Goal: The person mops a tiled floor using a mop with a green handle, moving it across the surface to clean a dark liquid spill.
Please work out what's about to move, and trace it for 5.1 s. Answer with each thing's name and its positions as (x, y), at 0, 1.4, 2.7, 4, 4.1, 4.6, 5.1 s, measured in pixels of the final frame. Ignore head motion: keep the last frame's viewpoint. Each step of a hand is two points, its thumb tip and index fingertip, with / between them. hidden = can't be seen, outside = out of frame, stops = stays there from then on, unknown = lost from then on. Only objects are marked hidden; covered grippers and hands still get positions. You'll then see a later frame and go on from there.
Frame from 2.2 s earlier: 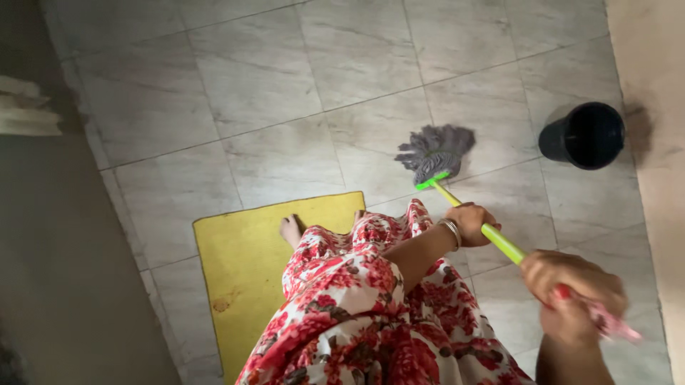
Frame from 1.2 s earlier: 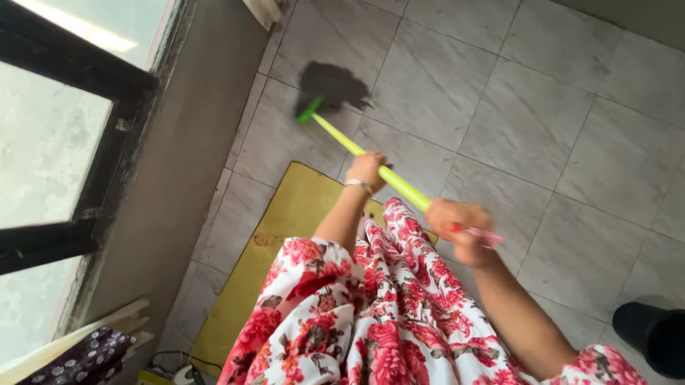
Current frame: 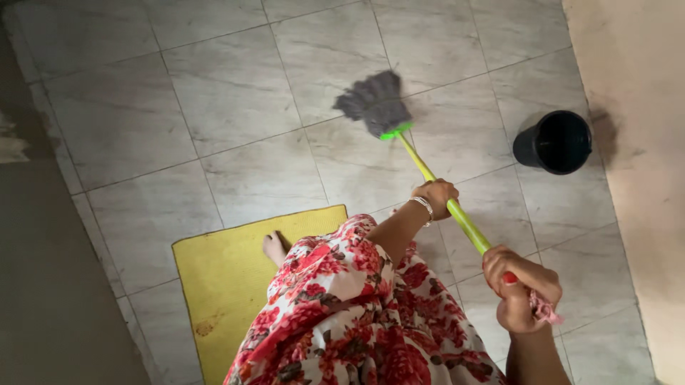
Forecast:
mop with green handle: (454, 207) (195, 280) (457, 231) (298, 273) (348, 264) (448, 232) (440, 238)
left hand: (454, 208)/(452, 205) (225, 242)/(225, 246) (452, 235)/(448, 230) (331, 242)/(326, 247) (374, 241)/(368, 244) (456, 232)/(451, 229) (435, 242)/(432, 240)
right hand: (517, 276)/(508, 292) (225, 344)/(248, 336) (618, 294)/(600, 303) (370, 355)/(383, 357) (439, 355)/(447, 364) (490, 304)/(477, 300) (609, 281)/(593, 290)

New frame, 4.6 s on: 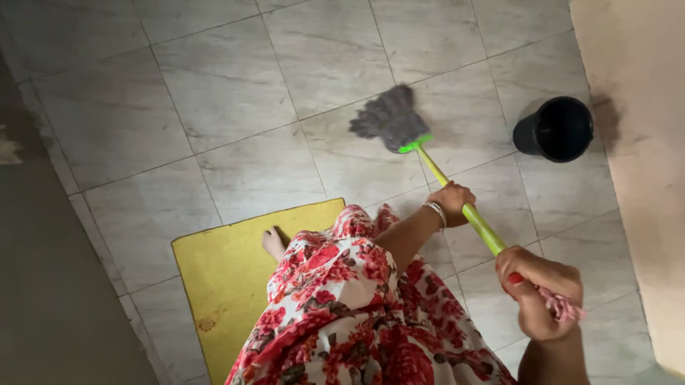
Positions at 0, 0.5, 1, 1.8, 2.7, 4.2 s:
mop with green handle: (469, 212) (460, 218) (253, 281) (340, 270) (439, 228) (342, 253)
left hand: (472, 214)/(467, 211) (454, 224)/(450, 222) (272, 264)/(269, 259) (364, 250)/(365, 238) (451, 220)/(444, 220) (357, 230)/(356, 226)
right hand: (524, 276)/(511, 273) (639, 251)/(622, 261) (329, 304)/(343, 304) (449, 360)/(446, 347) (462, 287)/(472, 304) (447, 320)/(457, 335)

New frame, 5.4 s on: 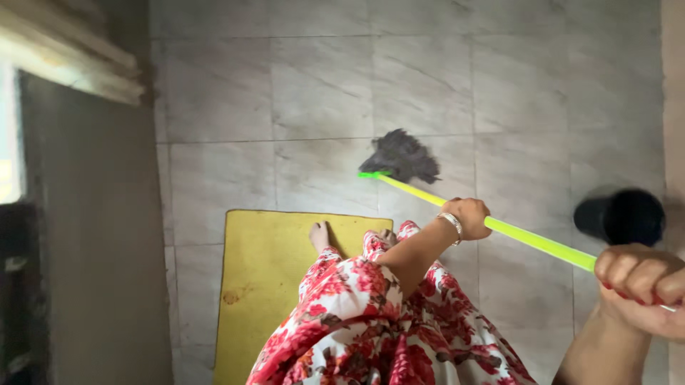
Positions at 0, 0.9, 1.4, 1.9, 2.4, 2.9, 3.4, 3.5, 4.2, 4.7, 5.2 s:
mop with green handle: (492, 224) (299, 223) (491, 247) (544, 271) (467, 242) (272, 241) (379, 229) (435, 228) (532, 235) (478, 229) (267, 216)
left hand: (484, 228)/(481, 226) (315, 214)/(313, 209) (487, 245)/(481, 243) (530, 275)/(522, 271) (459, 244)/(454, 240) (282, 234)/(280, 232) (380, 220)/(379, 221) (430, 223)/(426, 223) (512, 238)/(512, 236) (467, 228)/(466, 226) (286, 202)/(283, 201)
right hand: (646, 299)/(653, 296) (366, 257)/(379, 267) (659, 328)/(638, 351) (677, 355)/(642, 369) (653, 285)/(615, 301) (330, 255)/(339, 269) (475, 267)/(483, 289) (557, 278)/(554, 304) (620, 308)/(603, 329) (638, 289)/(613, 305) (308, 265)/(317, 265)

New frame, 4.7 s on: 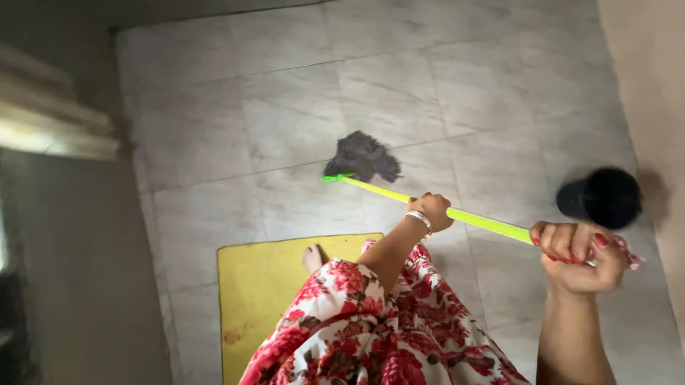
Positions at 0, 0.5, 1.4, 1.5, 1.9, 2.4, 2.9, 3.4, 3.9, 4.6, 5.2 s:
mop with green handle: (454, 214) (251, 233) (452, 223) (477, 223) (513, 235) (442, 217) (221, 251) (313, 230) (479, 230) (455, 230) (209, 270)
left hand: (446, 217)/(446, 215) (271, 219)/(269, 219) (452, 225)/(450, 225) (474, 228)/(470, 227) (506, 247)/(504, 237) (441, 222)/(436, 218) (242, 242)/(240, 238) (336, 223)/(333, 221) (480, 240)/(477, 237) (453, 236)/(451, 237) (238, 258)/(236, 249)
right hand: (600, 242)/(582, 263) (287, 269)/(297, 268) (560, 272)/(560, 288) (584, 278)/(566, 270) (606, 293)/(592, 291) (616, 233)/(578, 251) (254, 264)/(271, 269) (368, 244)/(384, 261) (569, 270)/(562, 298) (619, 278)/(609, 281) (232, 276)/(261, 282)

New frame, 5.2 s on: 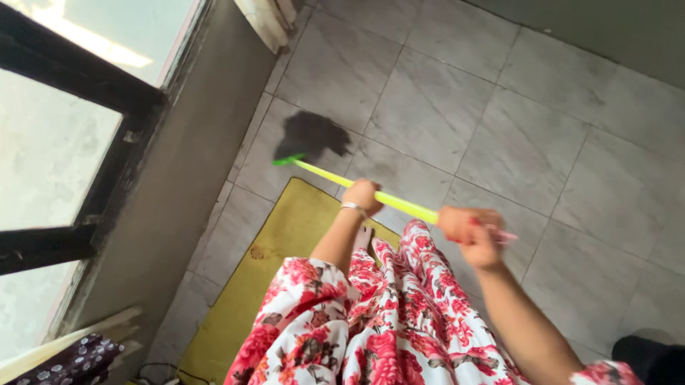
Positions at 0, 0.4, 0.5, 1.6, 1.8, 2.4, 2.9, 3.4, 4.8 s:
mop with green handle: (382, 198) (394, 209) (413, 216) (545, 297) (485, 252) (416, 214) (563, 269) (582, 290) (455, 235)
left hand: (380, 202)/(379, 193) (393, 210)/(390, 207) (409, 216)/(406, 212) (534, 297)/(529, 292) (475, 251)/(470, 245) (413, 205)/(406, 200) (542, 270)/(553, 266) (570, 295)/(558, 292) (444, 228)/(444, 225)
right hand: (470, 223)/(474, 242) (483, 246)/(490, 265) (510, 258)/(517, 277) outside (616, 346)/(599, 350) (485, 271)/(488, 281) outside (681, 348)/(662, 363) (559, 324)/(564, 339)

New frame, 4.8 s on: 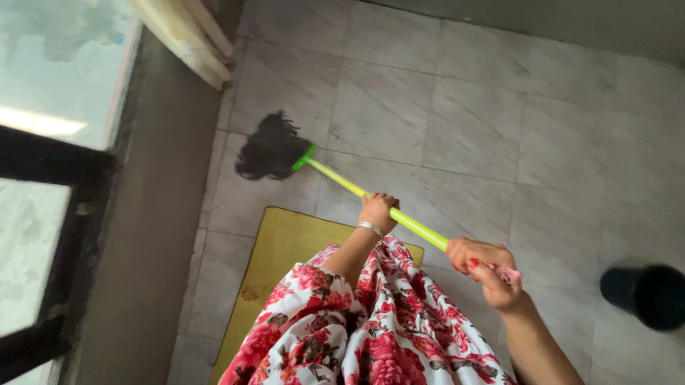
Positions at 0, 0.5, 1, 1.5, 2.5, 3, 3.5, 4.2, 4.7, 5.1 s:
mop with green handle: (396, 214) (518, 231) (518, 236) (372, 209) (509, 239) (553, 262) (503, 233) (346, 219) (513, 247) (567, 267)
left hand: (395, 212)/(396, 210) (513, 236)/(508, 235) (510, 246)/(509, 242) (376, 212)/(379, 203) (494, 241)/(495, 238) (544, 268)/(538, 263) (494, 237)/(491, 230) (353, 211)/(349, 210) (504, 251)/(500, 248) (554, 274)/(544, 271)
right hand: (473, 265)/(483, 277) (585, 276)/(579, 299) (633, 303)/(620, 309) (469, 229)/(469, 237) (607, 298)/(599, 318) (646, 322)/(611, 329) (649, 288)/(628, 301) (404, 261)/(410, 266) (636, 310)/(633, 327) (640, 325)/(629, 331)

